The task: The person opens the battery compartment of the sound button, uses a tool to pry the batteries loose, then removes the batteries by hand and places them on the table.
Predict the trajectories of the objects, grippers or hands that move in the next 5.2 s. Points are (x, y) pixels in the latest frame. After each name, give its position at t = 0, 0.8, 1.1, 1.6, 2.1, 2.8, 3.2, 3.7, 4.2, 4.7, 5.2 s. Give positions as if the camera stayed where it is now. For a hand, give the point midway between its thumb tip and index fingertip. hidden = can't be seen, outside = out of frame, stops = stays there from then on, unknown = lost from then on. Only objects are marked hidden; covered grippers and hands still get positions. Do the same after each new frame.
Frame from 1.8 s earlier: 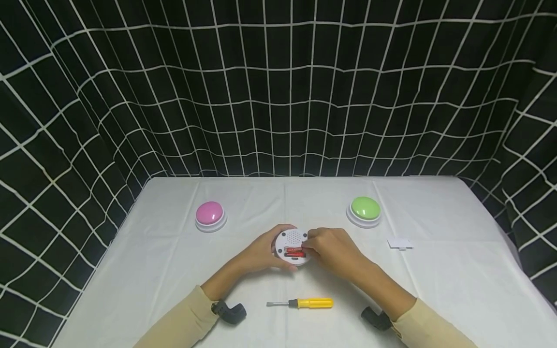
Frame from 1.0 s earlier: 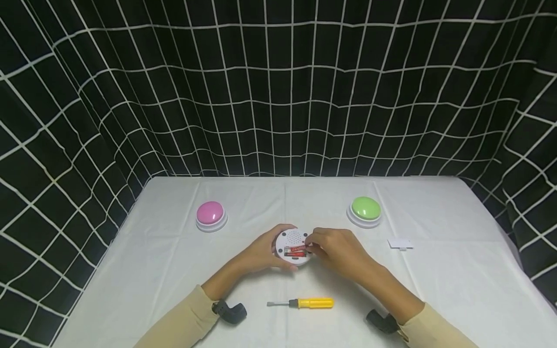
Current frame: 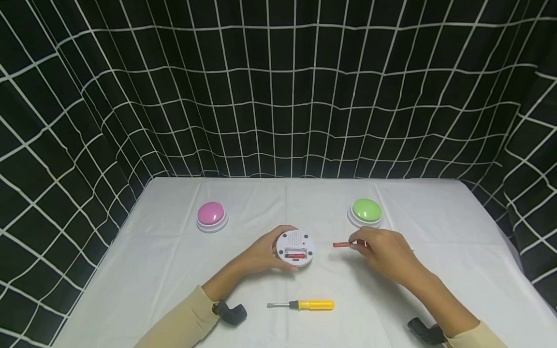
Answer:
red battery: (343, 245) (358, 244) stops
right hand: (357, 240) (370, 236) (371, 237) (372, 239) (371, 238) (362, 236) (351, 236) (335, 239) (317, 244) (312, 248) (312, 249)

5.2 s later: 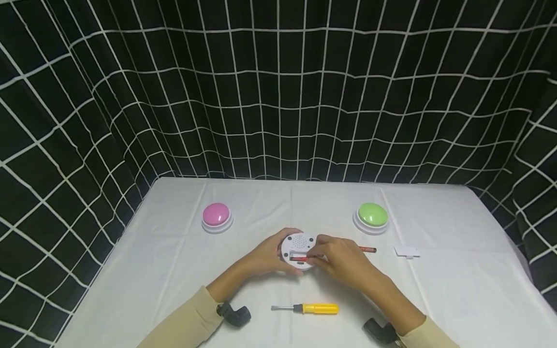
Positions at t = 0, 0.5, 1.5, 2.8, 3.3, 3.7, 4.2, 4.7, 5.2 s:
red battery: (299, 259) (299, 260) (299, 259) (322, 256) (343, 260) (356, 261) (364, 259) stops
right hand: (317, 252) (318, 253) (319, 253) (339, 250) (359, 254) (371, 255) (377, 252) stops

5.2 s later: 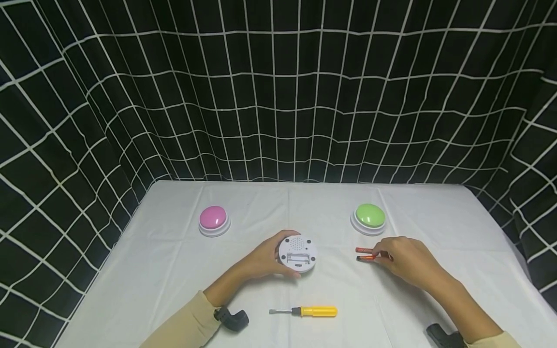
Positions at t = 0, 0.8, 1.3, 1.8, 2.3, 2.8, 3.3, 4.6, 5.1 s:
white round sound button: (298, 253) (298, 253) (297, 253) (297, 253) (297, 253) (297, 253) (296, 252) (298, 209) (297, 211)
right hand: (378, 250) (377, 253) (371, 250) (342, 248) (323, 248) (319, 251) (319, 248) (316, 211) (315, 216)

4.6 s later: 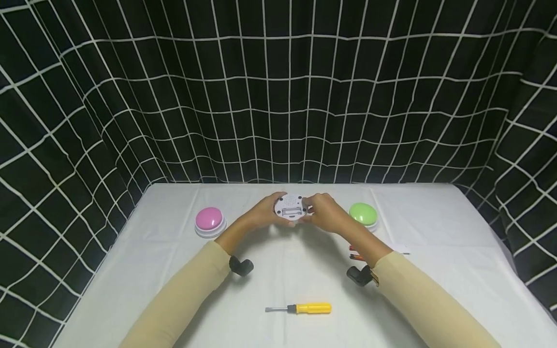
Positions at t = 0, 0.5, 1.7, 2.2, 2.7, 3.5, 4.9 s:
green sound button: (364, 217) (364, 217) (364, 217) (364, 217) (362, 216) (362, 216) (342, 217)
left hand: (301, 205) (301, 208) (301, 191) (343, 198) (361, 213) (362, 215) (346, 213)
right hand: (310, 210) (310, 216) (335, 199) (359, 198) (368, 208) (366, 209) (348, 215)

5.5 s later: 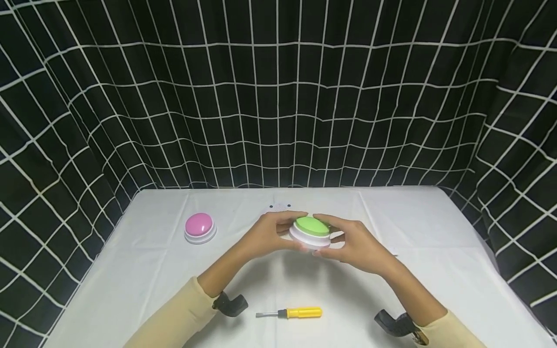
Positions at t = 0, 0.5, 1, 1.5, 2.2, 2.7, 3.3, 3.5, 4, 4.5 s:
green sound button: (311, 232) (296, 237) (294, 245) (291, 250) (292, 251) (289, 254) (288, 261) (286, 261) stops
white battery cover: hidden hidden hidden (292, 260) (292, 261) (288, 263) (288, 270) (286, 270) stops
left hand: (316, 225) (304, 228) (300, 232) (296, 234) (297, 235) (299, 245) (298, 253) (296, 253) stops
right hand: (323, 228) (311, 232) (308, 233) (308, 233) (308, 240) (306, 245) (304, 249) (305, 249) (303, 251) (298, 250)

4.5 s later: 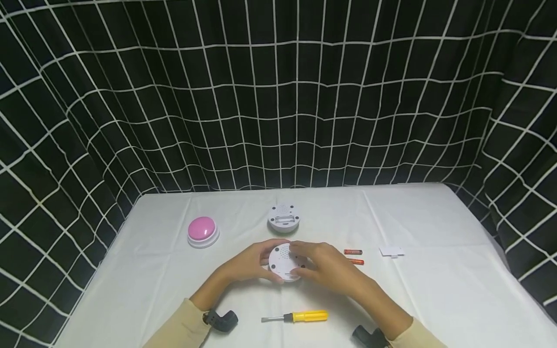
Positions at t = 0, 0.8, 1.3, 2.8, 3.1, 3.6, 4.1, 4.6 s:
white battery cover: (287, 270) (288, 270) (287, 270) (285, 265) (283, 262) (294, 256) (342, 241) (370, 227)
right hand: (302, 252) (300, 262) (302, 263) (301, 256) (306, 256) (313, 251) (347, 235) (371, 224)

